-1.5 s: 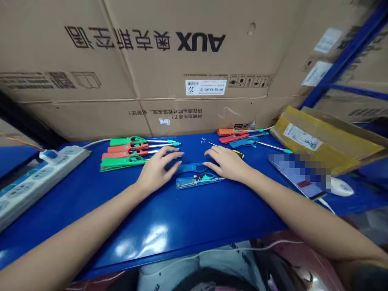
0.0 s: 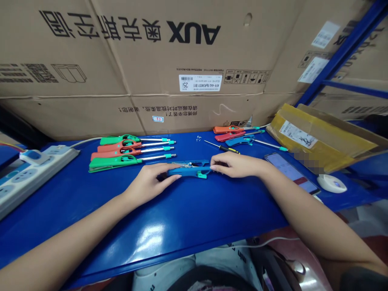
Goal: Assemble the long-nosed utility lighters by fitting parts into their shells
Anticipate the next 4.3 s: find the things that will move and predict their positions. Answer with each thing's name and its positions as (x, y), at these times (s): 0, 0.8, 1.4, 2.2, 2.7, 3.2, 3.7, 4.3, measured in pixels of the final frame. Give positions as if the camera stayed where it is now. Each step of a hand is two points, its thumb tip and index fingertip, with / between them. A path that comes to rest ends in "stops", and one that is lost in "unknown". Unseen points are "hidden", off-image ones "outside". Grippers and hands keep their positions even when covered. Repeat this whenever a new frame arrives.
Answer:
blue lighter shell half: (190, 171) (185, 173) (187, 179) (190, 186) (190, 186) (190, 185) (191, 185) (191, 194)
blue lighter shell half: (189, 163) (189, 163) (183, 167) (183, 169) (185, 167) stops
small teal trigger: (202, 175) hidden hidden (198, 173) (201, 170) (200, 171) (201, 170) (201, 167)
left hand: (179, 177)/(183, 167) (180, 179)/(182, 168) (180, 183)/(189, 175) (174, 173)/(175, 164) (177, 170)/(175, 169) (180, 169)/(179, 167) (178, 169)/(180, 164) (177, 166)/(179, 162)
right hand: (212, 170)/(215, 172) (207, 175)/(204, 174) (211, 169)/(205, 169) (203, 168)/(204, 165) (197, 177)/(198, 169) (205, 172)/(205, 172) (203, 175)/(207, 170) (205, 179)/(204, 168)

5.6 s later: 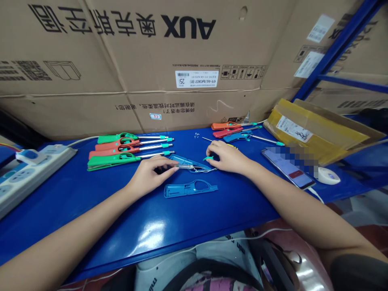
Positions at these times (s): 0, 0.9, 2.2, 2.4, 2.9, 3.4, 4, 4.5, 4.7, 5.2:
blue lighter shell half: (190, 189) (190, 189) (190, 189) (190, 189) (190, 189) (190, 189) (190, 189) (189, 182) (187, 181) (191, 179)
blue lighter shell half: (189, 162) (189, 163) (185, 162) (187, 162) (182, 162) (182, 161) stops
lighter fuel tank with wires and metal nozzle: (185, 167) (187, 166) (186, 169) (189, 170) (190, 174) (191, 177) (191, 180) (188, 174) (188, 173) (191, 168)
left hand: (179, 169)/(180, 164) (177, 170)/(181, 166) (175, 166)/(173, 165) (176, 167)/(176, 166) (175, 166)/(177, 160) (173, 164)/(176, 159) (181, 197)/(186, 182) (190, 191)/(189, 171) (182, 189)/(185, 172) (187, 189)/(188, 175)
right hand: (209, 160)/(210, 158) (204, 158)/(198, 156) (204, 165)/(200, 148) (207, 160)/(203, 146) (203, 159)/(200, 158) (208, 164)/(207, 166) (207, 162)/(208, 157) (198, 174)/(197, 172) (195, 175)/(195, 174) (197, 169)/(196, 169)

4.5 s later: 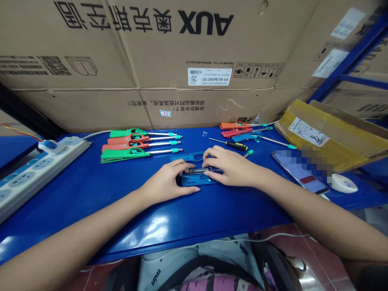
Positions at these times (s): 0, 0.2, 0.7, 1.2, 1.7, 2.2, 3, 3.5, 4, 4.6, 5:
blue lighter shell half: (198, 179) (196, 178) (199, 178) (197, 179) (197, 180) (197, 180) (204, 178) (199, 170) stops
lighter fuel tank with wires and metal nozzle: (196, 171) (196, 171) (199, 166) (198, 172) (196, 179) (194, 180) (196, 180) (190, 173) stops
left hand: (198, 189)/(197, 168) (190, 186)/(193, 169) (195, 187)/(196, 173) (192, 174)/(195, 170) (195, 190)/(199, 170) (193, 186)/(199, 174) (194, 183)/(202, 177) (186, 177)/(194, 173) (186, 178)/(193, 174) stops
right hand: (206, 173)/(205, 171) (203, 173)/(202, 172) (206, 168)/(205, 168) (202, 175)/(201, 169) (205, 181)/(203, 180) (202, 183)/(201, 181) (234, 167)/(229, 166) (229, 166)/(228, 169) (221, 167)/(217, 168) (218, 166)/(216, 170) (218, 166)/(216, 171)

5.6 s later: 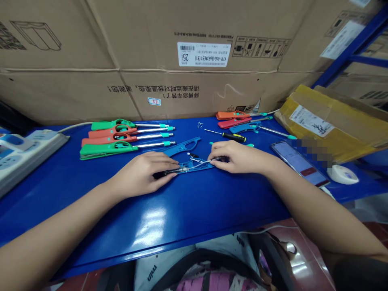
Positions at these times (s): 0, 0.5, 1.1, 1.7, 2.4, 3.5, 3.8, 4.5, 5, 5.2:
blue lighter shell half: (190, 167) (188, 165) (189, 165) (188, 166) (188, 165) (207, 165) stops
lighter fuel tank with wires and metal nozzle: (180, 170) (179, 168) (179, 167) (179, 168) (180, 168) (209, 160) stops
left hand: (175, 175)/(184, 170) (174, 172)/(182, 167) (175, 172)/(182, 168) (176, 172)/(183, 169) (176, 172)/(183, 168) (208, 162)/(207, 161) stops

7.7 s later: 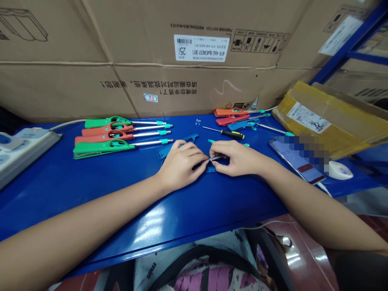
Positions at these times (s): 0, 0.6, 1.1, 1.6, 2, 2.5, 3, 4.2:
right hand: (216, 164)/(216, 163) (213, 161)/(214, 162) (213, 161)/(212, 163) (212, 160)/(211, 163) (213, 159)/(212, 161) (215, 157)/(214, 160) (214, 155)/(213, 159) (215, 159)/(213, 162)

